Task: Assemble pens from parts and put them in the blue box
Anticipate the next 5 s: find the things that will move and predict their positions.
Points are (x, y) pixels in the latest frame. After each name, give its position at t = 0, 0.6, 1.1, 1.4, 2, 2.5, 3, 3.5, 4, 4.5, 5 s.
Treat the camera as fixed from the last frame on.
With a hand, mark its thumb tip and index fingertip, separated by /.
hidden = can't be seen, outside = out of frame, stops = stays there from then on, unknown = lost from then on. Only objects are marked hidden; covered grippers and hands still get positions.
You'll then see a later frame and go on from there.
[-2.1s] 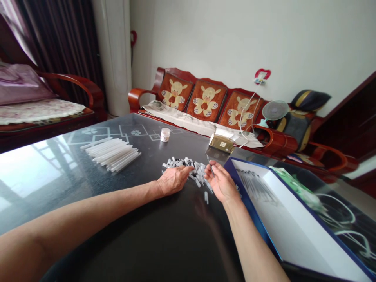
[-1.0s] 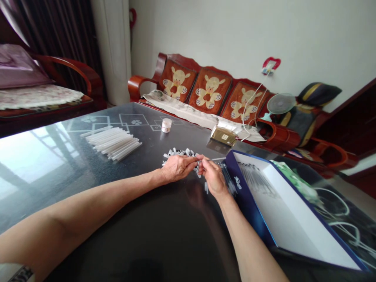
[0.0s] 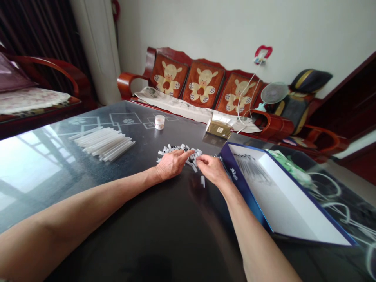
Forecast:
translucent pen barrel: (190, 155) (187, 154) (189, 154) (188, 156) (184, 153) (178, 146) (179, 148) (185, 151) stops
left hand: (184, 158)/(192, 152) (186, 159)/(190, 153) (188, 159)/(190, 154) (188, 159)/(188, 159) (185, 156)/(183, 158) (177, 145)/(178, 147) (177, 147)/(179, 147) (184, 155)/(185, 152) stops
right hand: (196, 162)/(196, 164) (194, 161)/(192, 157) (198, 154)/(201, 150) (195, 155)/(197, 152) (202, 157)/(201, 153) (195, 162)/(191, 158) (186, 156)/(182, 156) (192, 153)/(192, 151) (193, 152)/(193, 149) (193, 150)/(195, 150) (189, 153)/(191, 151)

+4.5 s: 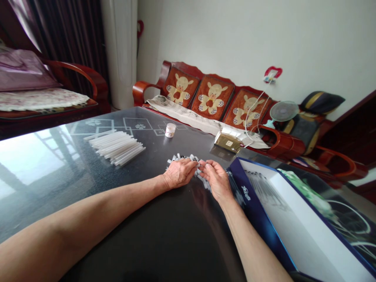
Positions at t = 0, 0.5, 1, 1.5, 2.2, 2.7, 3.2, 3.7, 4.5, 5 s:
translucent pen barrel: (197, 164) (197, 164) (197, 165) (200, 167) (201, 167) (201, 168) (201, 168) (201, 168) (196, 154) (183, 153)
left hand: (196, 168)/(197, 166) (197, 169)/(197, 166) (196, 168)/(197, 165) (199, 170)/(199, 168) (199, 171)/(199, 169) (199, 172)/(199, 169) (199, 172)/(198, 170) (199, 172)/(199, 170) (195, 155)/(195, 159) (188, 152)/(190, 147)
right hand: (206, 163)/(206, 163) (202, 166)/(202, 164) (200, 168)/(200, 164) (204, 167)/(202, 173) (205, 166)/(202, 175) (205, 167)/(201, 175) (205, 167)/(202, 177) (205, 167)/(203, 176) (212, 162)/(208, 166) (194, 177)/(189, 170)

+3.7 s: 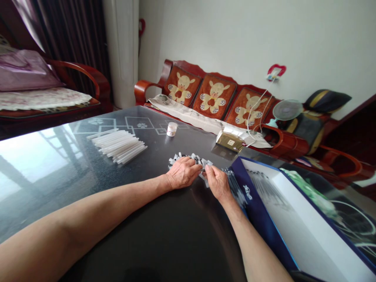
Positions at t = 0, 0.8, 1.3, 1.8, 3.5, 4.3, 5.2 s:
translucent pen barrel: (203, 167) (197, 153) (185, 152) (199, 163) (200, 162) (259, 173) (258, 173)
left hand: (200, 171)/(200, 169) (197, 154)/(197, 158) (189, 151)/(192, 146) (198, 167)/(201, 163) (199, 168)/(196, 169) (197, 166)/(201, 161) (196, 167)/(201, 164)
right hand: (207, 166)/(204, 175) (213, 161)/(209, 165) (195, 176)/(191, 168) unknown

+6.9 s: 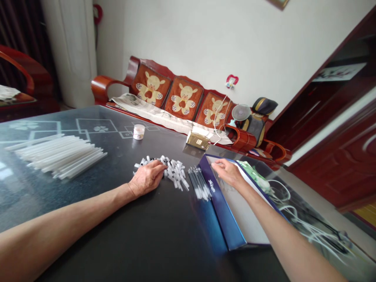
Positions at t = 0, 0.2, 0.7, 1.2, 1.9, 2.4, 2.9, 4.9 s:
blue cardboard box: (235, 204) (241, 206) (247, 210) (248, 212) (248, 204) stops
bunch of translucent pen barrels: (60, 155) (60, 155) (60, 155) (60, 155) (60, 155) (72, 154) (76, 159) (126, 169)
left hand: (162, 171)/(168, 168) (162, 171)/(167, 168) (162, 171)/(167, 169) (161, 170)/(166, 168) (115, 145)/(115, 146) (71, 129)/(61, 129) (92, 147)/(69, 138) (134, 163)/(121, 152)
right hand: (215, 165)/(215, 164) (213, 176)/(210, 168) (219, 183)/(213, 176) (214, 182)/(212, 173) (178, 176)/(174, 172) (177, 176)/(172, 174) (178, 176)/(173, 173) (130, 214)/(125, 196)

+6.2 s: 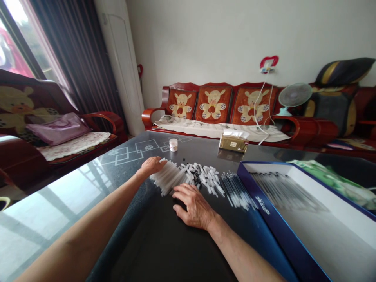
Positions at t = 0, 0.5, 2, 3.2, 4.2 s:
bunch of translucent pen barrels: (167, 177) (166, 176) (159, 173) stops
translucent pen barrel: hidden hidden (180, 172) (193, 173) (198, 177)
thin ink refill: hidden hidden hidden (225, 182) (213, 174)
left hand: (166, 161)/(161, 160) (163, 160)/(160, 159) (182, 173)/(179, 176) (194, 176)/(196, 176) (198, 179)/(201, 174)
right hand: (175, 206)/(172, 198) (177, 203)/(172, 195) (206, 187)/(201, 183) (225, 186)/(226, 193) (221, 170)/(221, 166)

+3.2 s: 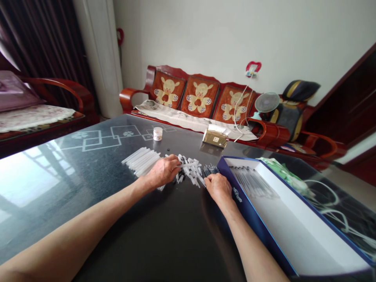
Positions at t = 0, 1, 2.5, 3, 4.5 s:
translucent pen barrel: (179, 164) (184, 169) (186, 166) (184, 168) (187, 174)
thin ink refill: (207, 174) (199, 167) (191, 169) hidden hidden
left hand: (180, 168)/(181, 168) (183, 171)/(187, 166) (185, 169)/(190, 159) (183, 168)/(189, 162) (186, 176)/(183, 180)
right hand: (207, 178)/(207, 184) (208, 163)/(208, 159) (193, 173)/(190, 170) (188, 179)/(184, 177) (191, 175)/(189, 173)

